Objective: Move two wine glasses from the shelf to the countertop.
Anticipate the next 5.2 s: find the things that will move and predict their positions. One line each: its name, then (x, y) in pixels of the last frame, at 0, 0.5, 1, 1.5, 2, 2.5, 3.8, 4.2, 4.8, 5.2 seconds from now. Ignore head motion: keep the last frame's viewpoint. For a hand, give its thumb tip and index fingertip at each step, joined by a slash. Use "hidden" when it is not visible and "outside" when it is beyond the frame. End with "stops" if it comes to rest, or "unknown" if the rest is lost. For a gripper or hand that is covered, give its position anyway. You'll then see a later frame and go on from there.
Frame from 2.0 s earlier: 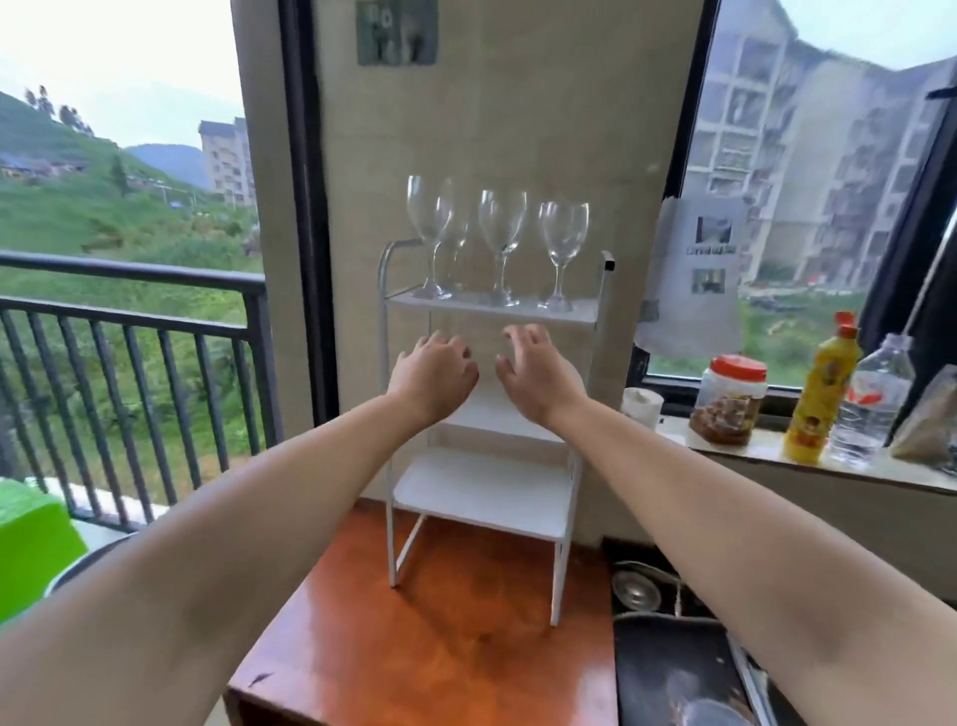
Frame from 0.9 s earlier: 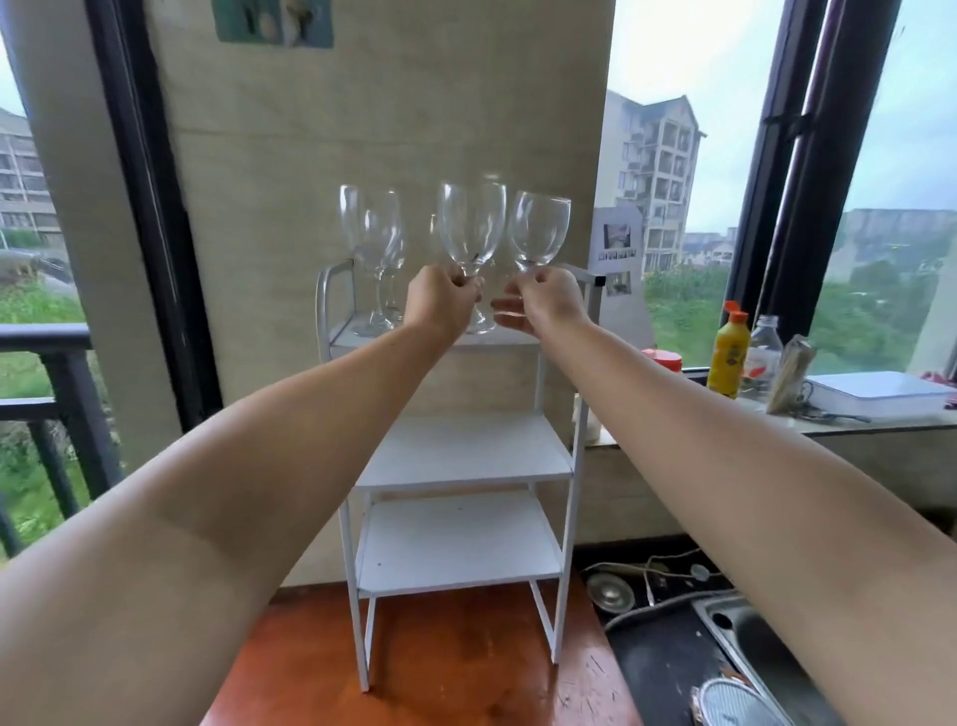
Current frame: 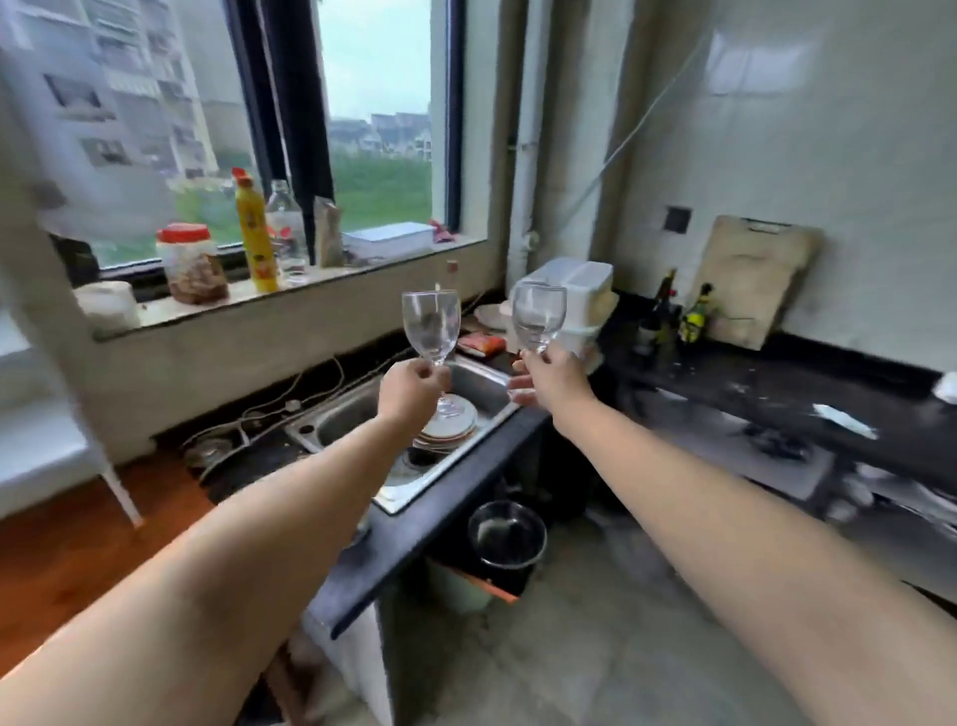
large clear wine glass: (434, 341) (708, 458) (867, 446) outside outside outside outside outside hidden hidden
small clear wine glass: (537, 328) (809, 473) outside outside outside outside outside outside hidden hidden
left hand: (446, 369)/(443, 392) (703, 484)/(700, 499) (852, 469)/(846, 474) outside outside outside (934, 395)/(926, 392) (857, 401)/(845, 400) (817, 515)/(793, 512) (810, 672)/(775, 665)
right hand: (525, 354)/(520, 357) (787, 496)/(785, 497) (950, 495)/(941, 497) outside outside outside outside (899, 403)/(886, 408) (817, 479)/(802, 490) (776, 587)/(759, 600)

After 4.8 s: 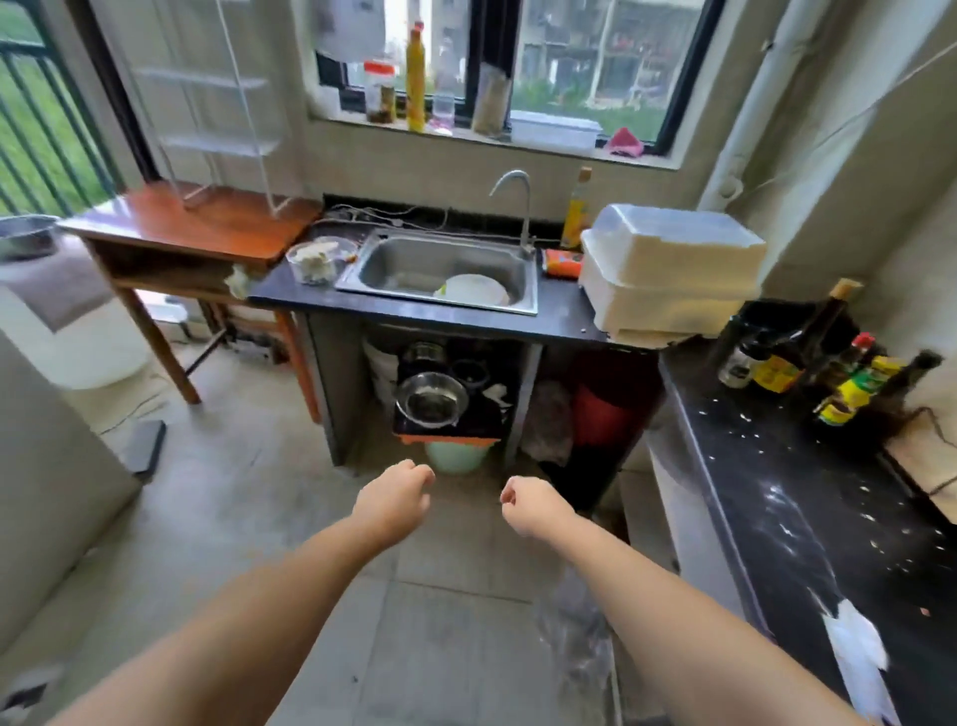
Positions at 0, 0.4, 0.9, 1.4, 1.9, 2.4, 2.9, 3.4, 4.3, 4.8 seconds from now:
large clear wine glass: hidden hidden outside outside outside outside outside outside (180, 119) (280, 279)
small clear wine glass: hidden hidden outside outside outside outside outside outside (234, 139) (325, 342)
left hand: (426, 486)/(431, 475) (214, 446)/(226, 437) (118, 302)/(128, 301) (83, 191)/(95, 193) (99, 46)/(114, 52) outside outside outside (196, 150)/(189, 153) (292, 314)/(279, 316)
right hand: (512, 504)/(501, 504) (307, 444)/(305, 449) (187, 293)/(189, 298) (133, 185)/(134, 192) (131, 45)/(135, 53) outside outside outside (231, 157)/(216, 151) (315, 357)/(309, 350)

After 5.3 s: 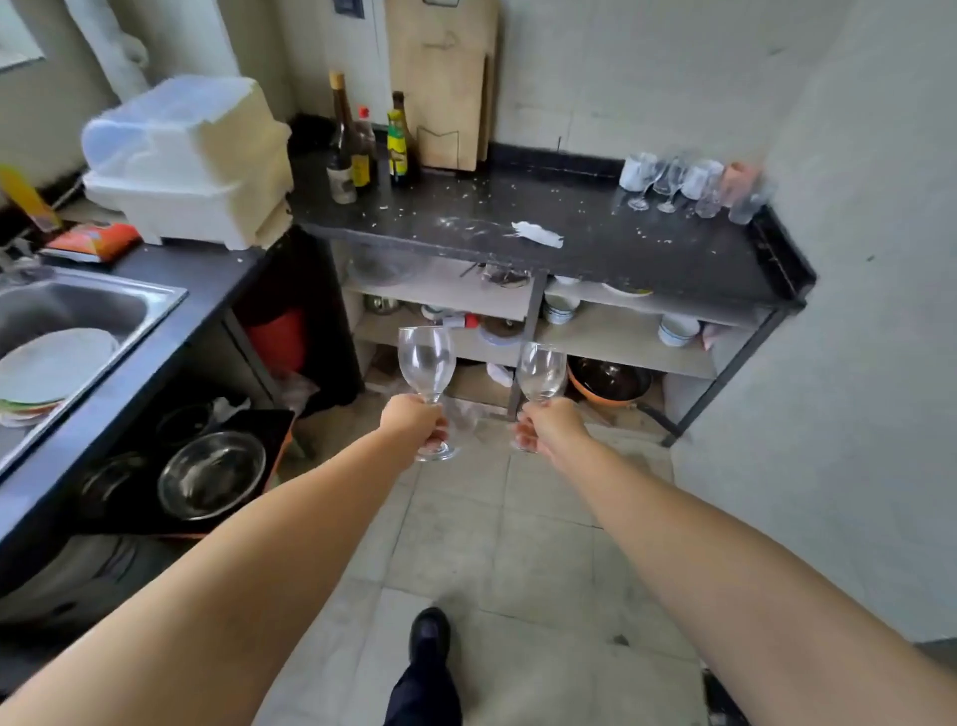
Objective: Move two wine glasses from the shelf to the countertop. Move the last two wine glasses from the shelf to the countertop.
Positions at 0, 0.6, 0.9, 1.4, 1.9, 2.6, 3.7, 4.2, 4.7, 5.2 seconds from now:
large clear wine glass: (428, 380) (559, 263) (623, 234) (674, 214) (714, 194) (723, 209) (725, 212) (725, 212) hidden hidden
small clear wine glass: (540, 385) (639, 285) (693, 253) (735, 228) (778, 209) (755, 226) (749, 232) (749, 232) hidden hidden
left hand: (436, 414)/(443, 417) (556, 292)/(560, 293) (619, 262)/(623, 260) (676, 232)/(676, 234) (713, 212)/(715, 211) (721, 223)/(728, 216) (724, 163)/(719, 169) (715, 157)/(704, 160) (622, 184)/(605, 190) (551, 269)/(529, 273)
right hand: (528, 415)/(527, 411) (624, 307)/(622, 303) (679, 272)/(677, 267) (725, 239)/(723, 239) (772, 214)/(766, 218) (744, 228)/(744, 225) (796, 197)/(810, 184) (750, 159)/(747, 155) (656, 178)/(643, 176) (567, 243)/(550, 242)

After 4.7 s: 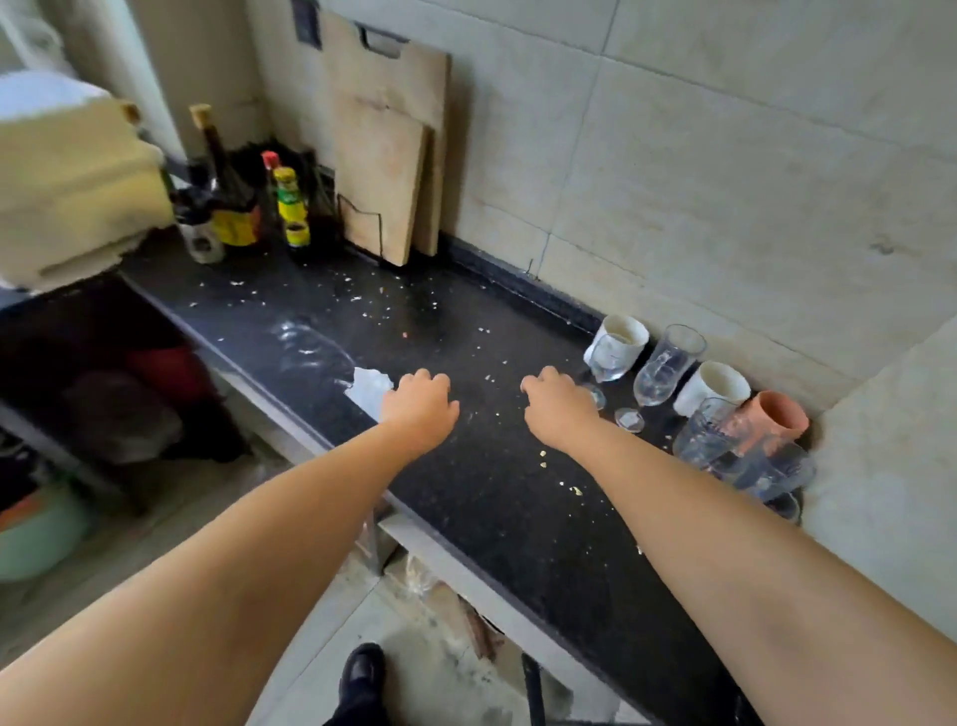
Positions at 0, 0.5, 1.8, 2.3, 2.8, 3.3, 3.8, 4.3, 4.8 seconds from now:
left hand: (453, 397)/(438, 391) (89, 567)/(78, 545) unknown
right hand: (534, 402)/(527, 385) (219, 499)/(209, 479) unknown

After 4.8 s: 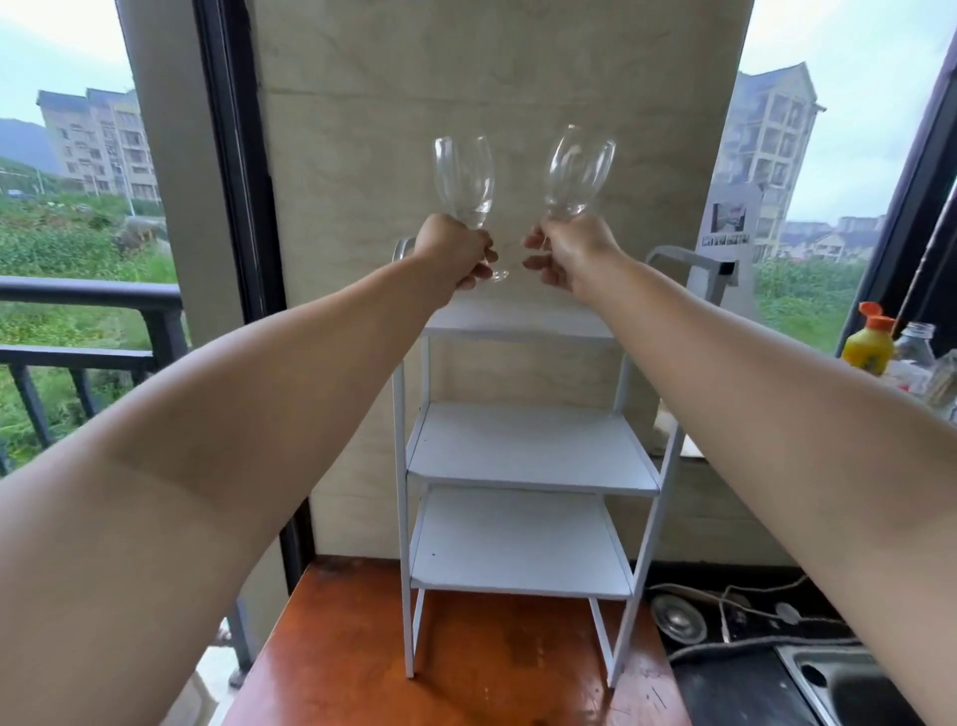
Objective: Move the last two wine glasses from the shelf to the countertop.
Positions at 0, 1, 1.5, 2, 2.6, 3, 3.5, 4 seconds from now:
small clear wine glass: (468, 195) outside outside hidden hidden hidden hidden hidden
small clear wine glass: (574, 187) outside hidden hidden hidden hidden hidden hidden
left hand: (479, 244)/(486, 251) outside outside unknown
right hand: (548, 223)/(536, 231) outside unknown

